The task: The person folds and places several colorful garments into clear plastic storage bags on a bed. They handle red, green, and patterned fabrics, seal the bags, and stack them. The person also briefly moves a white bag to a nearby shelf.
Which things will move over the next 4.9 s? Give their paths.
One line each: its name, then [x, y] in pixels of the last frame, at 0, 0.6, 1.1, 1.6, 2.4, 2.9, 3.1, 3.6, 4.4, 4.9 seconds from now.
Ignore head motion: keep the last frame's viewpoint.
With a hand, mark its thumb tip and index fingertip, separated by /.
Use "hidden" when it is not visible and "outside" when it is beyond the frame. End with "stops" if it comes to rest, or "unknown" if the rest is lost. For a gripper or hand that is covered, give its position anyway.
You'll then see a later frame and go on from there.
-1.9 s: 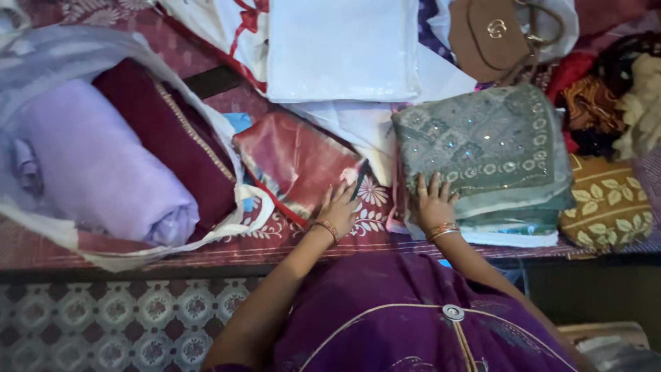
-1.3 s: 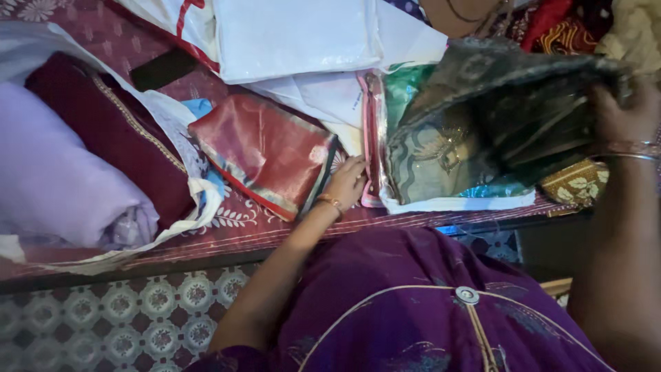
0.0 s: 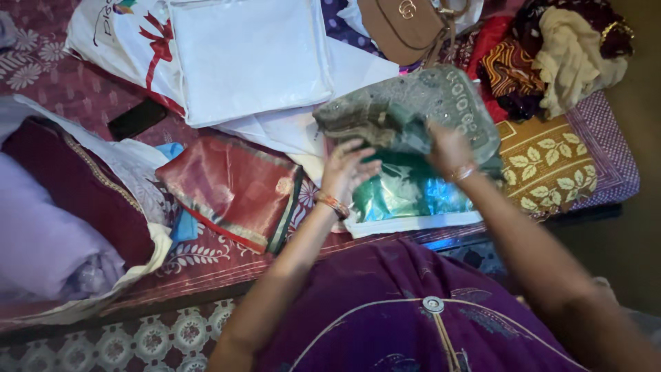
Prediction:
grey-green embroidered saree: [411, 119] [392, 98] [404, 151] [405, 148] [377, 152] [350, 152] [355, 152] stops
left hand: [358, 158]/[357, 149] [284, 159]/[291, 150] [342, 182]/[336, 172] [358, 197]/[342, 183] [312, 144]/[308, 136] [237, 140]/[229, 118] [236, 146]/[227, 125] [242, 152]/[235, 133] [246, 158]/[238, 140] [249, 157]/[235, 136]
right hand: [432, 145]/[427, 123] [430, 10]/outside [463, 140]/[479, 137] [441, 167]/[474, 157] [391, 186]/[385, 167] [412, 168]/[433, 161] [429, 160]/[443, 161] [432, 178]/[447, 178] [431, 175]/[440, 173] [430, 175]/[443, 172]

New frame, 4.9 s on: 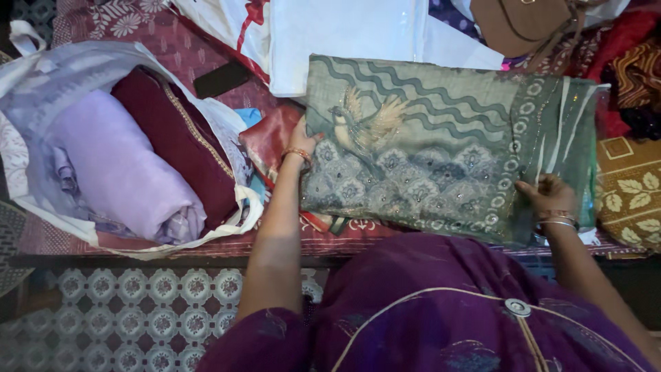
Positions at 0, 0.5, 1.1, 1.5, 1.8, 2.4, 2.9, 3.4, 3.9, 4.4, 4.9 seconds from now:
grey-green embroidered saree: [444, 148] [447, 148] [488, 151] [494, 153] [496, 152] [501, 154] [495, 150] [504, 152] [504, 154] [539, 143] [534, 112]
left hand: [324, 135]/[314, 112] [342, 133]/[330, 113] [480, 110]/[474, 74] [555, 184]/[559, 160] [508, 212]/[531, 189] [435, 167]/[408, 149] [443, 159]/[410, 150] [441, 146]/[455, 153] [442, 158]/[450, 157] [419, 163]/[422, 159] [389, 179]/[389, 173]
right hand: [517, 186]/[533, 185] [515, 183]/[530, 181] [522, 185]/[525, 180] [579, 175]/[568, 174] [552, 174]/[563, 170] [563, 158]/[569, 156] [539, 169]/[585, 160] [566, 147]/[549, 161] [570, 161]/[538, 174] [604, 138]/[589, 126] [550, 176]/[522, 153]

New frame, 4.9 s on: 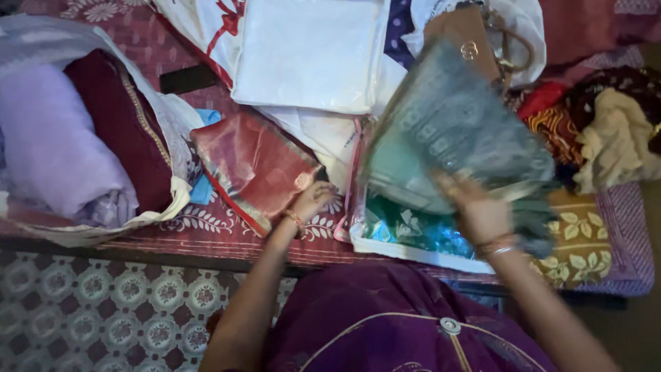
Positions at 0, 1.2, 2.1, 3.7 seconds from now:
grey-green embroidered saree: [454, 145] [440, 186] [432, 190] [583, 219]
white zippered storage bag: [310, 50] [310, 50] [310, 50] [475, 90]
left hand: [332, 192]/[335, 187] [409, 210]/[421, 199] [393, 139]/[389, 141] [362, 141]/[392, 151]
right hand: [464, 203]/[442, 179] [428, 236]/[409, 219] [434, 193]/[424, 172] [601, 243]/[611, 238]

